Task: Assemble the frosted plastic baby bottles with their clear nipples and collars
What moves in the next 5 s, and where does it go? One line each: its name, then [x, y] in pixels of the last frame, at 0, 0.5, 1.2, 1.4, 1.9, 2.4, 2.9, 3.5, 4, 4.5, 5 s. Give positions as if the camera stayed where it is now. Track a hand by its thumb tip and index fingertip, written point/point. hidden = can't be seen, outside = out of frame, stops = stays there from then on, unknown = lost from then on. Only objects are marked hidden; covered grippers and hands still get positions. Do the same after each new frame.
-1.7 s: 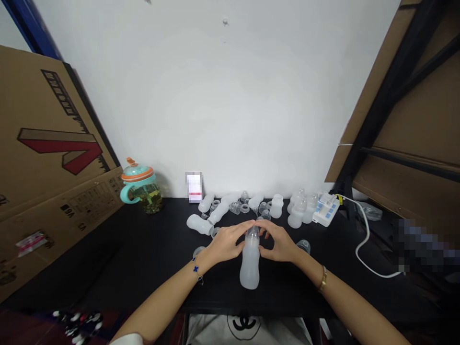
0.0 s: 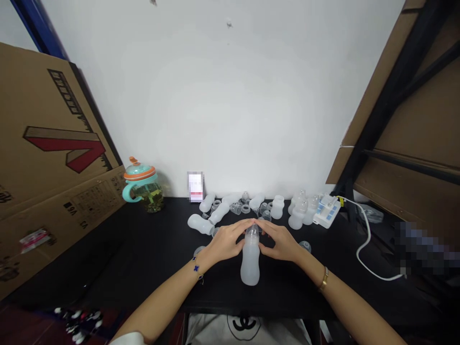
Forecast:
left hand: [244, 237]/[256, 220] [245, 240]/[256, 221] [244, 242]/[256, 221] [245, 242]/[256, 221] [245, 242]/[257, 222] [245, 242]/[257, 224] [246, 242]/[257, 224] [245, 243]/[257, 226] [243, 240]/[255, 222] [245, 237]/[254, 220] [251, 247]/[259, 221]

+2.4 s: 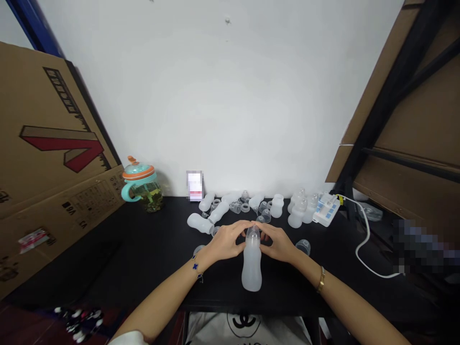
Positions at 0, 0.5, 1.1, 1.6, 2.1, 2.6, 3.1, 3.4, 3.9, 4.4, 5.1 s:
left hand: [244, 241]/[256, 223] [245, 241]/[257, 223] [245, 242]/[256, 225] [242, 238]/[255, 221] [244, 236]/[254, 219] [250, 246]/[258, 220] [253, 244]/[258, 220] [253, 245]/[258, 222] [253, 244]/[257, 222] [251, 243]/[257, 219] [245, 238]/[255, 219]

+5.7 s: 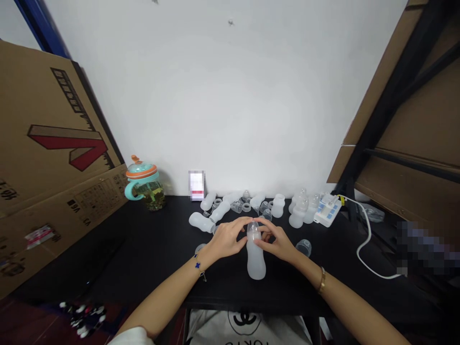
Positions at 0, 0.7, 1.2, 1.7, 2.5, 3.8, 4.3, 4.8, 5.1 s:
frosted baby bottle with clear nipple and cap: [255, 250] [253, 248] [252, 250] [251, 256] [251, 260] [253, 266] [250, 254] [251, 258] [250, 260]
left hand: [244, 236]/[254, 219] [244, 233]/[253, 217] [244, 234]/[254, 218] [244, 240]/[255, 224] [246, 244]/[254, 230] [248, 249]/[254, 236] [243, 239]/[256, 221] [244, 244]/[253, 228] [244, 244]/[252, 230]
right hand: [256, 242]/[253, 219] [259, 241]/[254, 217] [262, 240]/[253, 217] [256, 245]/[251, 220] [255, 251]/[253, 232] [257, 256]/[256, 240] [255, 243]/[251, 223] [255, 248]/[248, 229] [255, 248]/[248, 226]

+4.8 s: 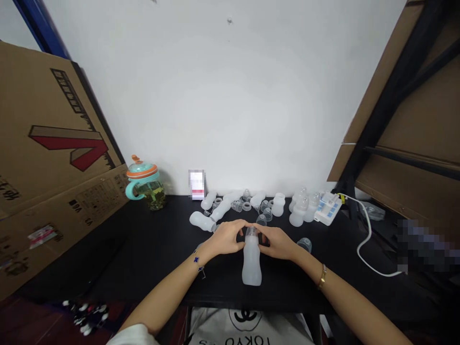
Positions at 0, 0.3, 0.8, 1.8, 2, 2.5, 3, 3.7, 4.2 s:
frosted baby bottle with clear nipple and cap: [252, 257] [251, 259] [251, 248] [257, 234] [258, 237] [259, 244] [279, 227] [324, 215] [316, 217]
left hand: [245, 243]/[253, 227] [245, 243]/[252, 228] [243, 232]/[252, 216] [248, 228]/[246, 207] [248, 228]/[247, 208] [251, 234]/[252, 212] [254, 239]/[254, 214] [255, 237]/[257, 222] [254, 239]/[257, 228]
right hand: [255, 246]/[249, 228] [256, 247]/[248, 224] [259, 236]/[253, 214] [256, 236]/[250, 229] [255, 238]/[250, 232] [255, 239]/[249, 226] [275, 218]/[272, 206] [315, 201]/[321, 191] [313, 202]/[317, 201]

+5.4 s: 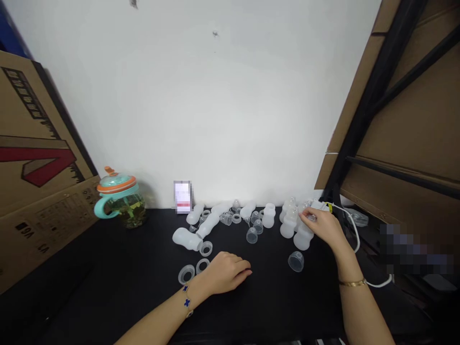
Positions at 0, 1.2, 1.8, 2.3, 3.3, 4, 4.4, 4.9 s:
open frosted baby bottle body: [208, 224] [208, 224] [211, 222] [211, 223] [235, 242] [248, 239] [256, 232] [252, 236]
left hand: [250, 273]/[249, 272] [247, 273]/[242, 273] [208, 230]/[204, 224] [206, 235]/[204, 226] [233, 238]/[229, 232] [218, 222]/[217, 221] [197, 224]/[195, 223] [201, 227]/[195, 228]
right hand: [300, 215]/[304, 219] [247, 257]/[257, 266] [247, 258]/[257, 266] [246, 258]/[257, 267] [245, 253]/[247, 238] [244, 247]/[248, 247] [251, 234]/[251, 236] [246, 241]/[246, 239]

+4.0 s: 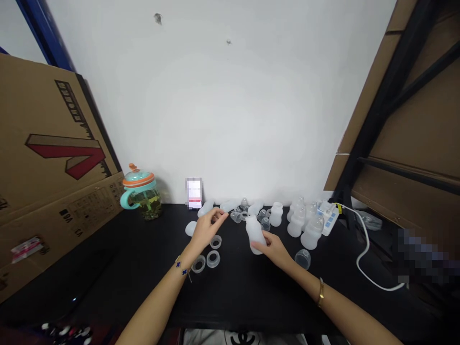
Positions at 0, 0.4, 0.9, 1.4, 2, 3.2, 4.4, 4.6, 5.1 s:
open frosted baby bottle body: [255, 235] [263, 228] [259, 232] [269, 225] [276, 227] [278, 234] stops
clear silicone nipple: hidden hidden hidden hidden [207, 227] [236, 226] [250, 238] [250, 240] [249, 243]
left hand: [227, 216]/[226, 216] [207, 218]/[205, 217] [211, 222]/[205, 223] [207, 226]/[205, 222] [206, 223]/[204, 224] [235, 227]/[237, 228] [243, 244]/[251, 245] stops
right hand: [251, 242]/[255, 243] [258, 231]/[258, 233] [253, 237]/[253, 235] [264, 229]/[273, 211] [271, 224]/[278, 221] [279, 225]/[279, 231] [253, 242]/[248, 237] [254, 241]/[249, 238] [254, 242]/[254, 244]

